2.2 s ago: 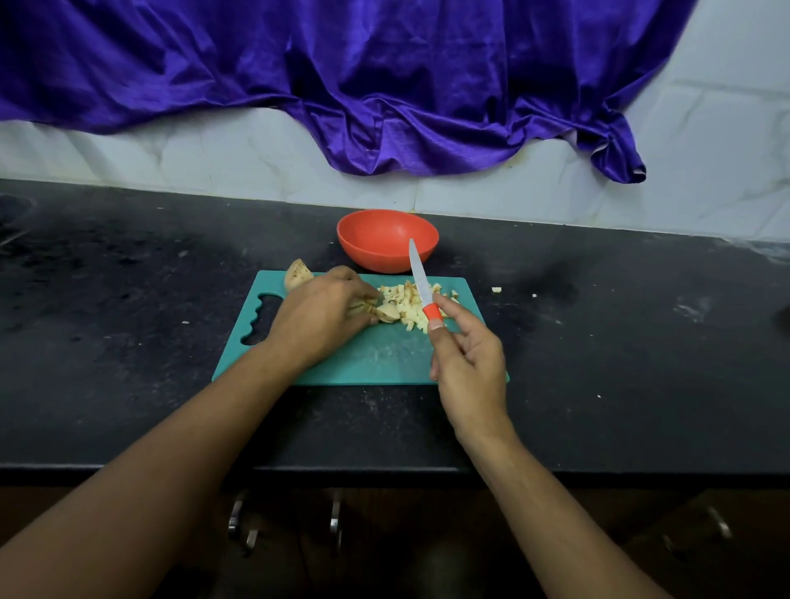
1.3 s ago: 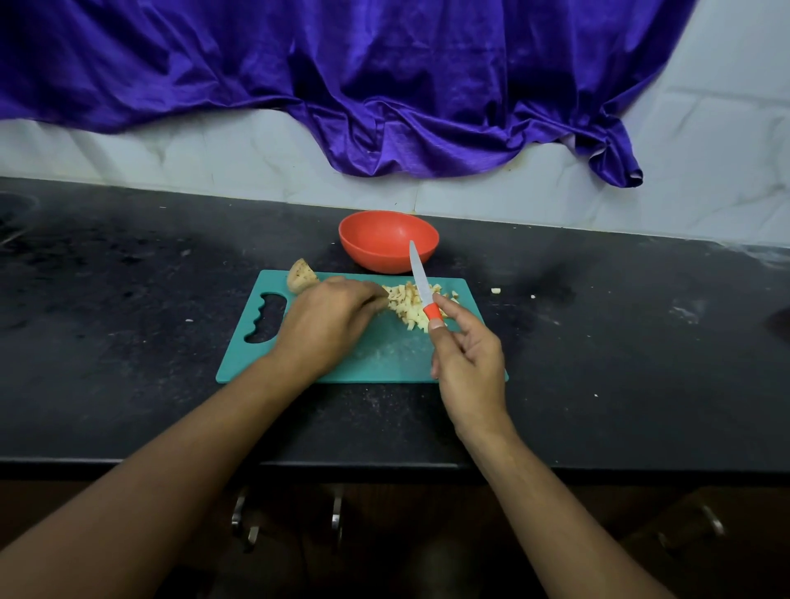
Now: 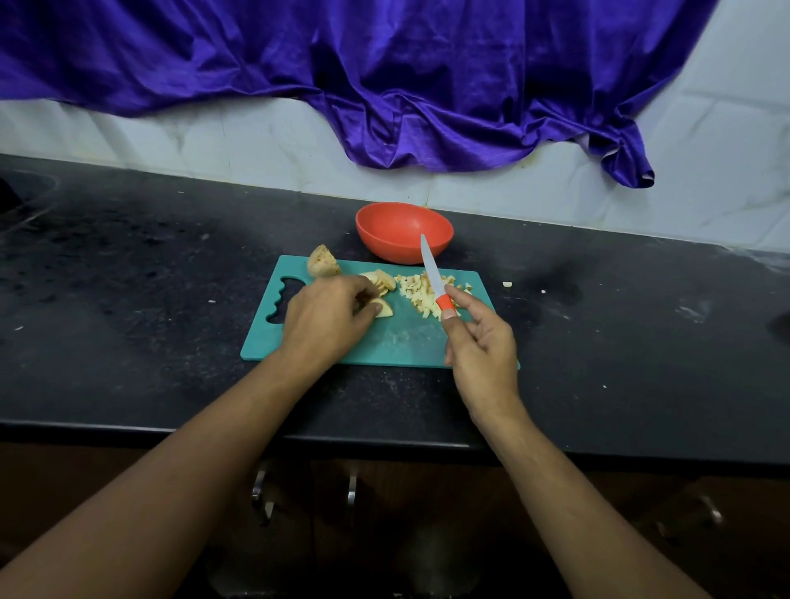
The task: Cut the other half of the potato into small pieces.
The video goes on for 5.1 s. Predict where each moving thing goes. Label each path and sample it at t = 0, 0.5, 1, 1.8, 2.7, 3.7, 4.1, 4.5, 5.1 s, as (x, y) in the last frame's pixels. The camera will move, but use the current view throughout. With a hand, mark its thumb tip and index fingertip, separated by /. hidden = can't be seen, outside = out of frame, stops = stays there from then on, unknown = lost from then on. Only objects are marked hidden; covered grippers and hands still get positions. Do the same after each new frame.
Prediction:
paring knife with orange handle: (441, 293) (436, 295) (416, 329) (407, 331) (407, 335) (406, 337) (402, 336) (404, 341) (404, 345)
potato slice: (381, 308) (387, 319) (390, 322) stops
left hand: (380, 299)/(377, 285) (386, 316)/(381, 303) (389, 323)/(379, 313) (384, 322)/(378, 312) (386, 323)/(378, 314) (384, 324)/(376, 316) stops
right hand: (451, 311)/(450, 281) (443, 313)/(440, 284) (426, 339)/(414, 309) (416, 353)/(406, 317) (417, 354)/(408, 320) (414, 355)/(409, 321) (410, 358)/(403, 324) stops

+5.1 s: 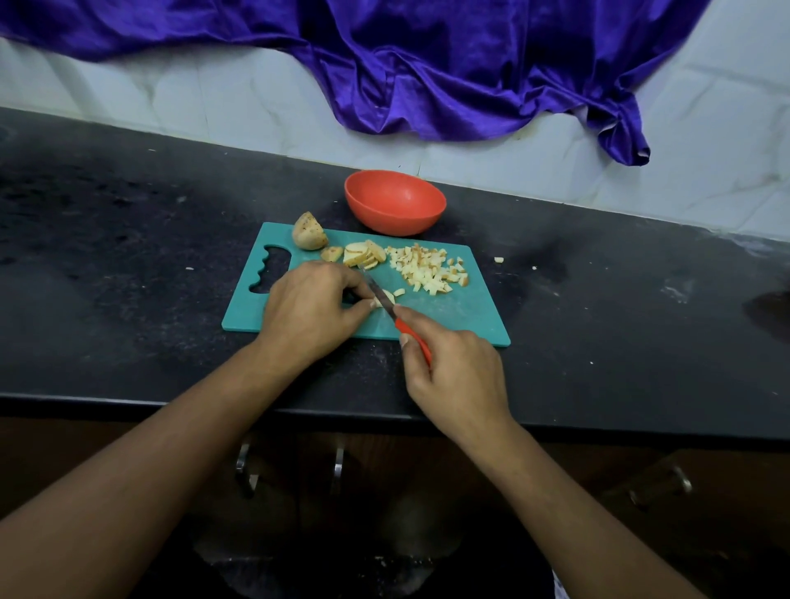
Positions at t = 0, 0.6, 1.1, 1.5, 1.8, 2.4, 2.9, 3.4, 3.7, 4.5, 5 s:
paring knife with orange handle: (395, 317) (392, 320) (422, 296) (423, 298) (406, 306) (380, 300) (407, 307) (379, 311) (383, 313) (377, 314) (375, 306)
potato slice: (379, 300) (383, 297) (381, 296) (373, 294) (370, 296) (371, 298) (371, 297) (367, 302) (369, 300) (363, 297) (363, 296)
left hand: (374, 295)/(371, 292) (372, 297)/(367, 297) (407, 298)/(376, 282) (379, 299)/(379, 279) (375, 301)/(374, 278) (370, 297)/(370, 286) (373, 297)/(368, 285) (368, 297)/(368, 288) (367, 295)/(368, 286) (364, 299)/(362, 263) (347, 292)/(360, 272)
right hand: (401, 330)/(394, 296) (399, 333)/(389, 301) (435, 315)/(430, 286) (432, 314)/(426, 285) (411, 317)/(405, 281) (383, 321)/(382, 279) (414, 312)/(406, 283) (382, 318)/(377, 283) (392, 324)/(383, 286) (377, 322)/(374, 285) (383, 326)/(375, 287)

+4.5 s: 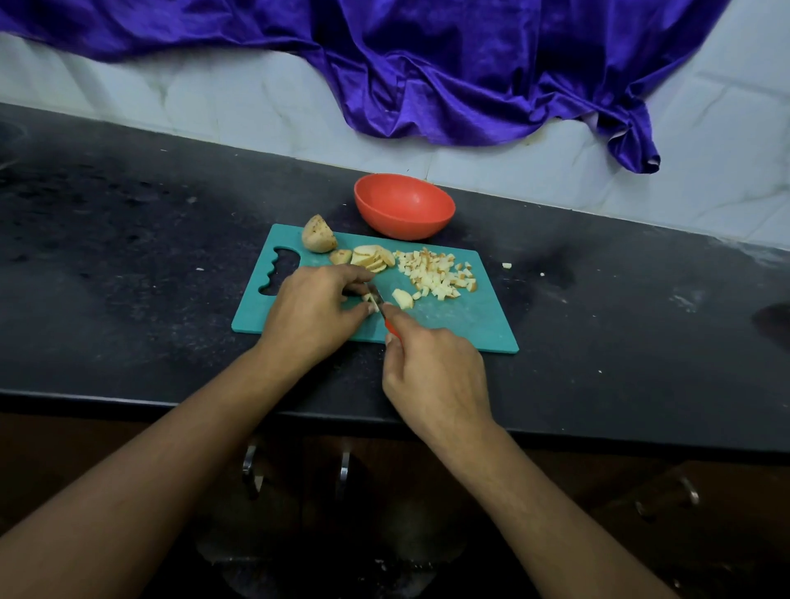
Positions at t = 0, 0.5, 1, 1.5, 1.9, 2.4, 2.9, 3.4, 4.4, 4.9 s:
paring knife with orange handle: (386, 319) (385, 311) (423, 310) (492, 276) (545, 282) (534, 284) (525, 287) (467, 306) stops
potato slice: (372, 301) (372, 300) (369, 297) (406, 299) hidden hidden hidden (406, 299) (409, 298) hidden
left hand: (373, 303)/(372, 267) (356, 295)/(369, 276) (364, 296)/(372, 285) (402, 298)/(408, 288) (508, 325)/(503, 301) (469, 286)/(464, 286) (447, 276)/(451, 275) (411, 283)/(405, 276) (409, 298)/(416, 287) (427, 299)/(422, 292)
right hand: (386, 327)/(383, 290) (392, 331)/(384, 292) (432, 320)/(423, 286) (499, 293)/(496, 267) (549, 301)/(550, 276) (540, 301)/(539, 276) (534, 303)/(532, 278) (479, 323)/(469, 291) (479, 322)/(474, 289) (480, 322)/(475, 289)

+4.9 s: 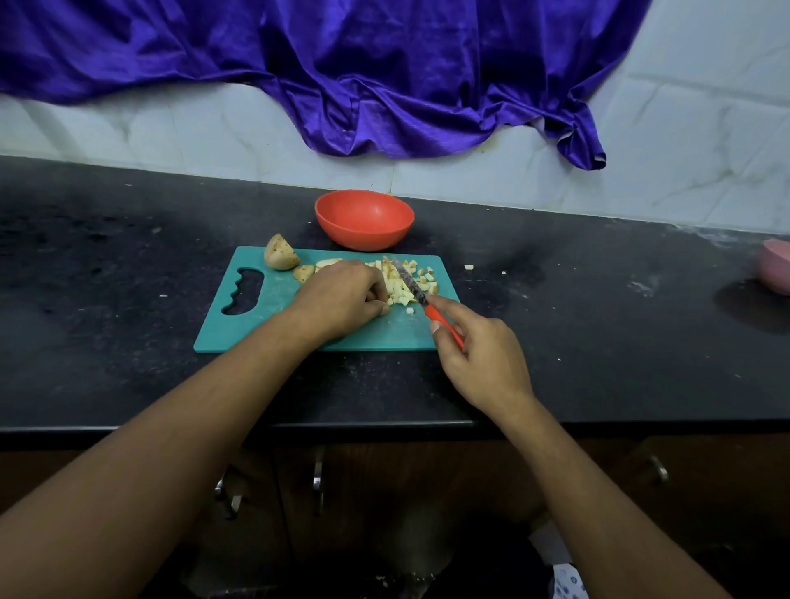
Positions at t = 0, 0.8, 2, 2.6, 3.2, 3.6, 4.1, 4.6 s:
paring knife with orange handle: (427, 305) (428, 306) (420, 305) (357, 321) (361, 319) (364, 321) (352, 327) (375, 315)
potato slice: hidden hidden (350, 311) (343, 313) (343, 312) (337, 313) (332, 312) hidden
left hand: (388, 305)/(382, 299) (384, 303)/(388, 300) (351, 311)/(349, 308) (339, 310)/(341, 306) (336, 310)/(337, 306) (334, 310)/(336, 309) (330, 310)/(328, 303) (319, 300)/(332, 292)
right hand: (436, 322)/(430, 291) (435, 321)/(430, 290) (429, 320)/(421, 289) (368, 331)/(356, 301) (369, 330)/(358, 300) (376, 329)/(363, 302) (362, 333)/(352, 303) (386, 326)/(372, 297)

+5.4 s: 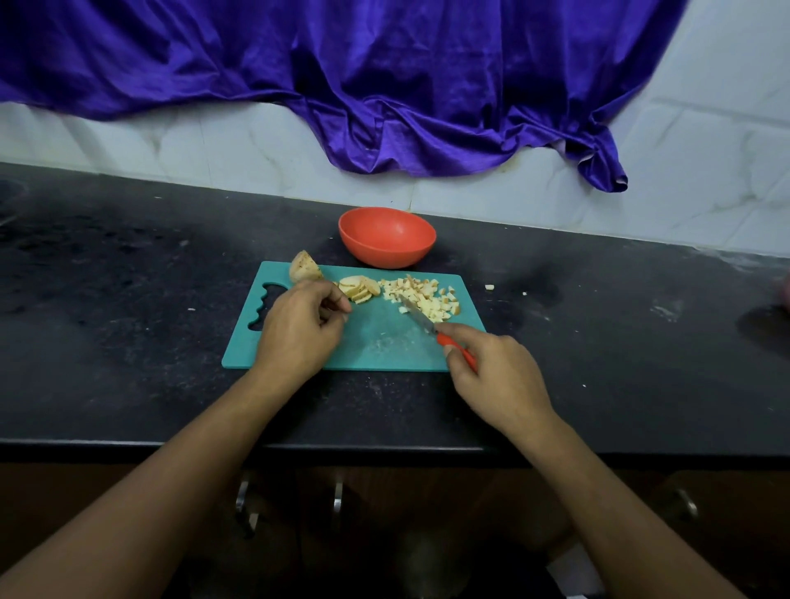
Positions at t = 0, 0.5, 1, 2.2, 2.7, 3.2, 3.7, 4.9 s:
paring knife with orange handle: (438, 333) (436, 310) (436, 312) (379, 338) (379, 339) (385, 344) (372, 344) (367, 352)
potato slice: hidden hidden (379, 304) (363, 329) (362, 330) stops
left hand: (339, 312)/(348, 310) (378, 290)/(381, 275) (374, 290)/(375, 287) (357, 330)/(352, 322) (357, 329)/(352, 323) (358, 330)/(351, 324) (357, 332)/(355, 326) (347, 333)/(349, 330)
right hand: (448, 343)/(435, 318) (445, 325)/(439, 295) (445, 325)/(438, 294) (391, 355)/(381, 321) (389, 354)/(381, 321) (393, 355)/(383, 321) (381, 361)/(371, 326) (373, 364)/(365, 330)

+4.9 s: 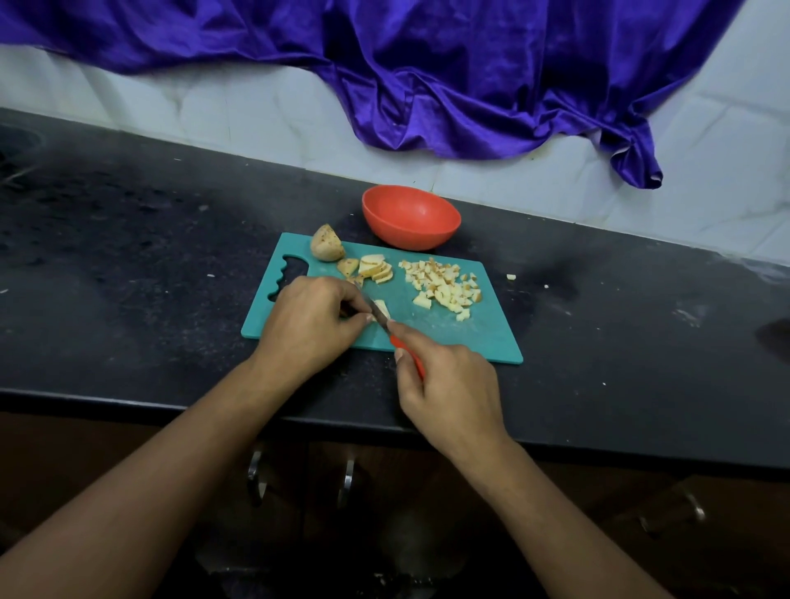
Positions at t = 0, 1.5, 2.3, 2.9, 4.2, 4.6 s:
paring knife with orange handle: (390, 332) (436, 309) (425, 314) (402, 309) (408, 326) (392, 320)
left hand: (369, 311)/(371, 308) (399, 313)/(392, 298) (392, 307)/(387, 288) (390, 305)/(387, 300) (383, 307)/(375, 308) (371, 311)/(374, 310)
right hand: (396, 345)/(389, 310) (442, 322)/(439, 292) (433, 318)/(423, 287) (410, 313)/(401, 301) (416, 330)/(401, 308) (396, 320)/(384, 300)

